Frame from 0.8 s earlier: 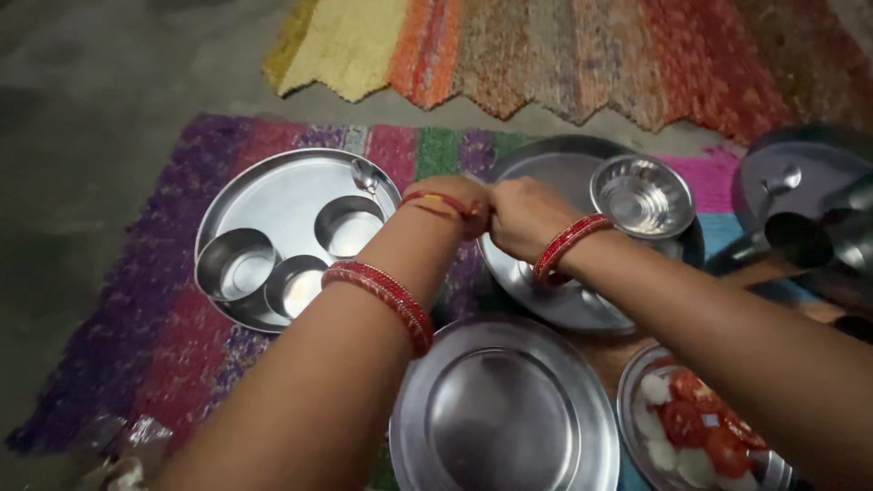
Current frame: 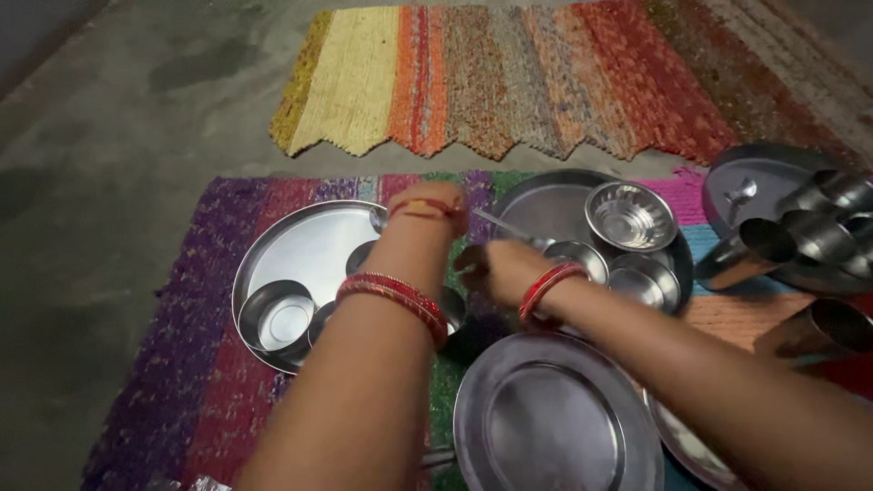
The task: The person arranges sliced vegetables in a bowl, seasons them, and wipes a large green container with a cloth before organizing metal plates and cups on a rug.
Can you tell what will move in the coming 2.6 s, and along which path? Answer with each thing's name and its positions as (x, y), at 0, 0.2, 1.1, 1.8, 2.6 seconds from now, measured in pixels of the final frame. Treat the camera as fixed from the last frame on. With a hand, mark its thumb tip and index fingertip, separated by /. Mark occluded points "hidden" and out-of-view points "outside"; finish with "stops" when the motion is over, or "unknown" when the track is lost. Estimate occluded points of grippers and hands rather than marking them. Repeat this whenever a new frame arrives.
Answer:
small steel bowl: (363, 259) (363, 259) (363, 259) (394, 259) (357, 197)
steel spoon: (513, 229) (512, 228) hidden (544, 221) (544, 221)
steel tumbler: (452, 314) (456, 307) (471, 283) (502, 262) (502, 262)
left hand: (452, 218)/(447, 213) (464, 226)/(460, 223) (422, 272)/(420, 269) (377, 243)/(363, 263) (317, 162)/(355, 167)
right hand: (473, 280)/(462, 273) (465, 319)/(467, 306) (477, 265)/(471, 243) (407, 288)/(407, 295) (352, 227)/(371, 213)

